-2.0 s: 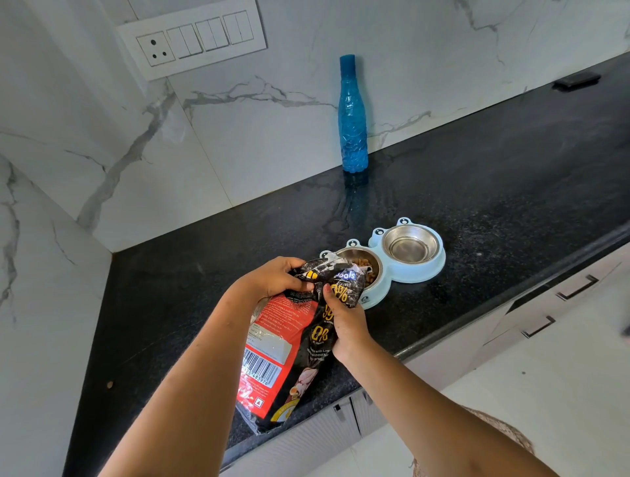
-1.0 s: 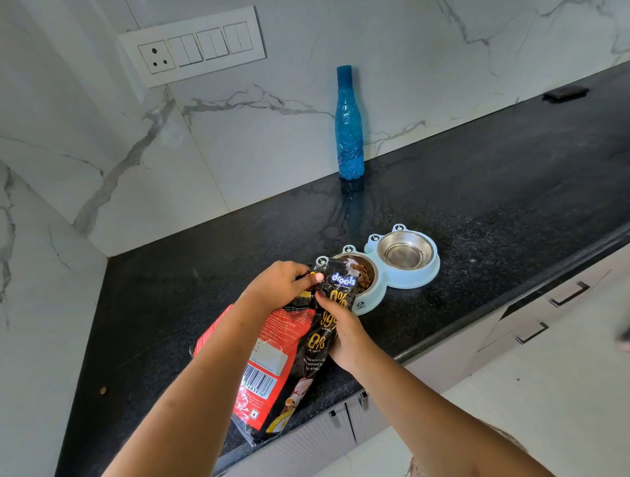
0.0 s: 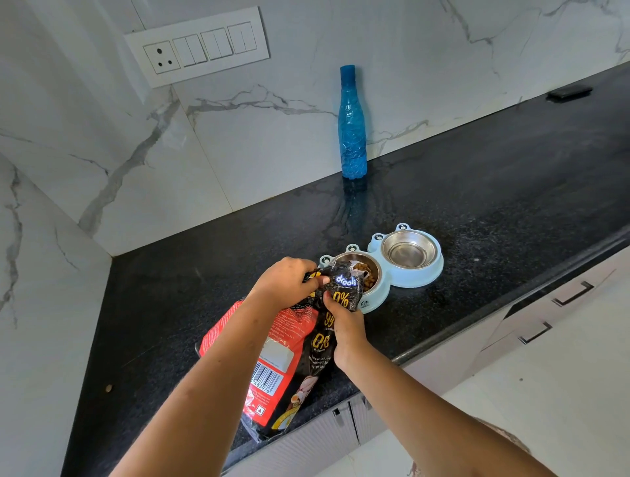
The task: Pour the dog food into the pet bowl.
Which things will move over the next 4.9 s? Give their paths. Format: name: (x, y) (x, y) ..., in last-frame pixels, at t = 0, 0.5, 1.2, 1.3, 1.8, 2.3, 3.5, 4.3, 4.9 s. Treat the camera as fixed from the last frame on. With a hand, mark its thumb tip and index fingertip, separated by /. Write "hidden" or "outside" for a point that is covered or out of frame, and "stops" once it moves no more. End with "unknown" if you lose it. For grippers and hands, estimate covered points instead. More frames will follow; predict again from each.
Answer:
left hand: (324, 277)/(308, 283) (328, 279)/(308, 282) (326, 276)/(312, 279) (326, 275)/(313, 276) (335, 283)/(316, 273) (330, 278)/(316, 271) (323, 282)/(326, 275) (330, 281)/(333, 273) (333, 264)/(329, 269)
right hand: (321, 294)/(325, 289) (321, 299)/(323, 290) (310, 322)/(309, 313) (310, 322)/(309, 314) (322, 314)/(314, 309) (325, 307)/(322, 296) (330, 290)/(326, 289) (338, 282)/(330, 286) (326, 284)/(330, 273)

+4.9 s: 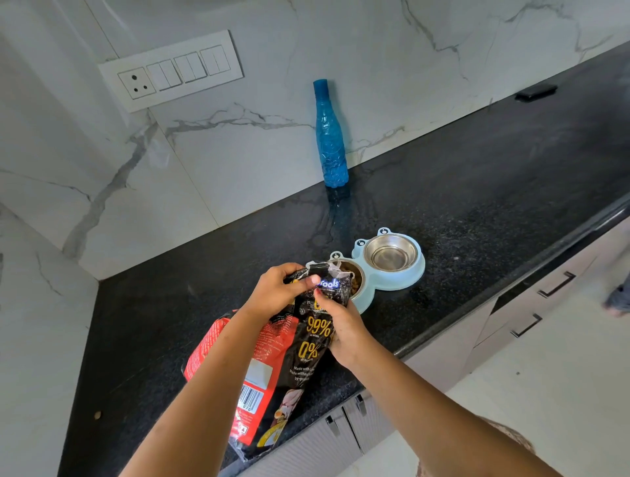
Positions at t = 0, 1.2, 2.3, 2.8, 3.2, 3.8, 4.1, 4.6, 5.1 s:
red and black dog food bag: (276, 354) (184, 388) (257, 338) (255, 351) (264, 352) (266, 357) (264, 355) (262, 359) (268, 357)
left hand: (314, 273)/(311, 277) (142, 327)/(167, 317) (266, 284)/(219, 283) (243, 302)/(214, 312) (276, 304)/(238, 308) (280, 324)/(259, 299) (269, 327)/(261, 302) (281, 328)/(280, 323) (288, 319)/(284, 311)
right hand: (309, 293)/(313, 281) (173, 356)/(204, 298) (307, 305)/(256, 319) (281, 312)/(273, 313) (287, 325)/(275, 335) (305, 316)/(279, 329) (290, 321)/(283, 318) (277, 328)/(278, 318) (288, 328)/(290, 315)

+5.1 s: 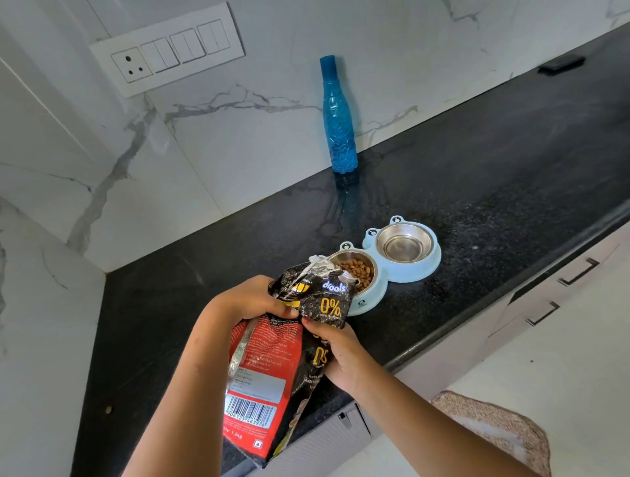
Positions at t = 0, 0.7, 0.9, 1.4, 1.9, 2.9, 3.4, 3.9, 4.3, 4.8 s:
red and black dog food bag: (278, 354) (280, 342) (279, 337) (282, 336) (281, 336) (278, 336) (278, 336) (276, 338) stops
left hand: (297, 315)/(293, 306) (322, 296)/(305, 282) (315, 296)/(304, 284) (312, 298)/(302, 284) (321, 291)/(306, 283) (313, 284)/(304, 280) (313, 283)/(305, 279) (309, 285)/(300, 281) stops
right hand: (297, 325)/(300, 310) (314, 300)/(301, 299) (322, 292)/(301, 296) (311, 304)/(313, 294) (330, 291)/(311, 292) (322, 290)/(310, 291) (327, 285)/(312, 293) (321, 290)/(311, 296) (320, 287)/(312, 288) (322, 287)/(308, 292)

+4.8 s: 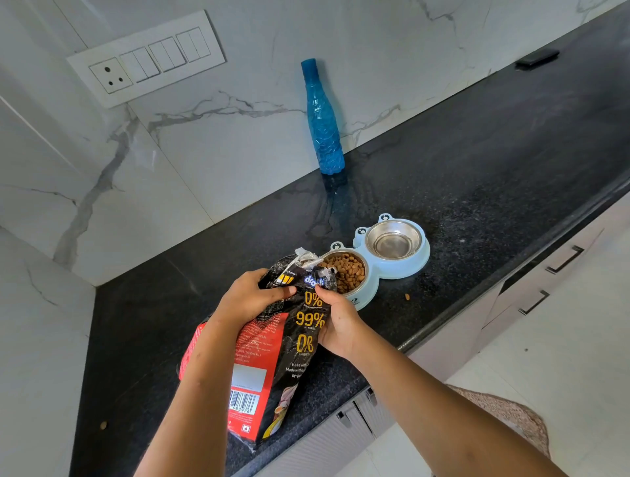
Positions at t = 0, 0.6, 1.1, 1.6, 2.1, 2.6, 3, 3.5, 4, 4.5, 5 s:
red and black dog food bag: (267, 342) (268, 342) (269, 340) (271, 340) (272, 339) (273, 339) (273, 339) (274, 337) (274, 336) (269, 338) (246, 339)
left hand: (296, 287)/(287, 283) (295, 286)/(286, 284) (297, 285)/(287, 284) (296, 286)/(286, 287) (296, 282)/(286, 286) (297, 281)/(286, 286) (297, 283)/(286, 286) (296, 280)/(285, 286) (294, 275)/(284, 284) (261, 280)/(261, 294) (172, 308)/(199, 321)
right hand: (314, 288)/(300, 293) (315, 286)/(291, 296) (313, 283)/(301, 293) (309, 288)/(299, 292) (314, 283)/(300, 293) (320, 282)/(292, 291) (314, 287)/(297, 294) (312, 287)/(299, 295) (314, 277)/(295, 284) (281, 281)/(287, 263) (216, 259)/(219, 266)

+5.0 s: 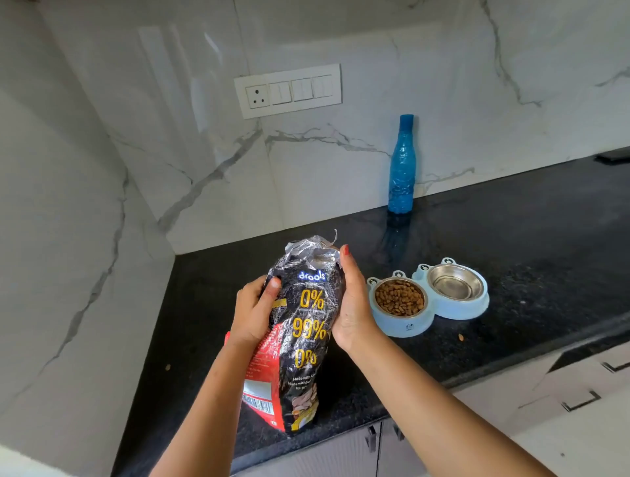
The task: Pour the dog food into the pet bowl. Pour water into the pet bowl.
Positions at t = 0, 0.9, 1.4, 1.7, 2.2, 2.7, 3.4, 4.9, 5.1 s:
red and black dog food bag: (290, 336) (274, 322) (246, 334) (189, 344) (162, 345) (153, 362) stops
left hand: (279, 276)/(285, 297) (296, 347)/(251, 325) (248, 350)/(209, 325) (156, 365)/(132, 349) (143, 411)/(126, 411) (310, 354)/(309, 342) (432, 299)/(440, 295) (406, 168)/(398, 161) (408, 178)/(402, 171)
right hand: (334, 245)/(314, 257) (305, 286)/(281, 298) (249, 332)/(254, 317) (187, 363)/(209, 324) (163, 376)/(190, 331) (326, 333)/(317, 325) (453, 277)/(442, 279) (392, 140)/(400, 134) (398, 154)/(402, 143)

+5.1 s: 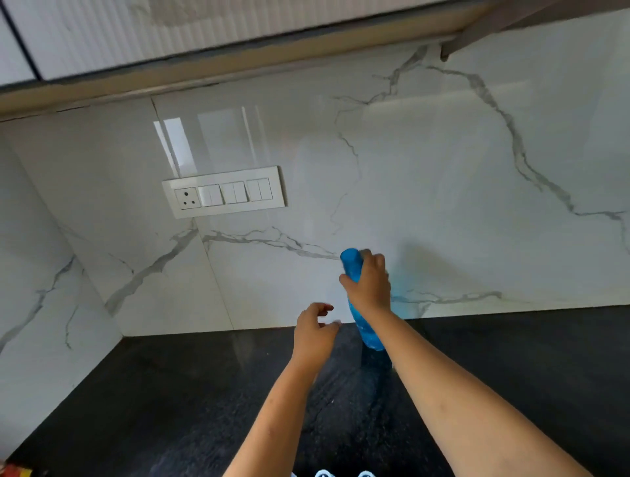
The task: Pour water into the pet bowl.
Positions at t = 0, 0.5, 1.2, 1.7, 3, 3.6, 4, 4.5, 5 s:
blue plastic water bottle: (364, 301) (423, 418) outside outside outside outside outside stops
left hand: (335, 322)/(332, 308) (311, 432)/(309, 410) outside outside outside outside outside outside outside
right hand: (341, 278)/(355, 262) (347, 376)/(348, 346) outside outside outside outside outside stops

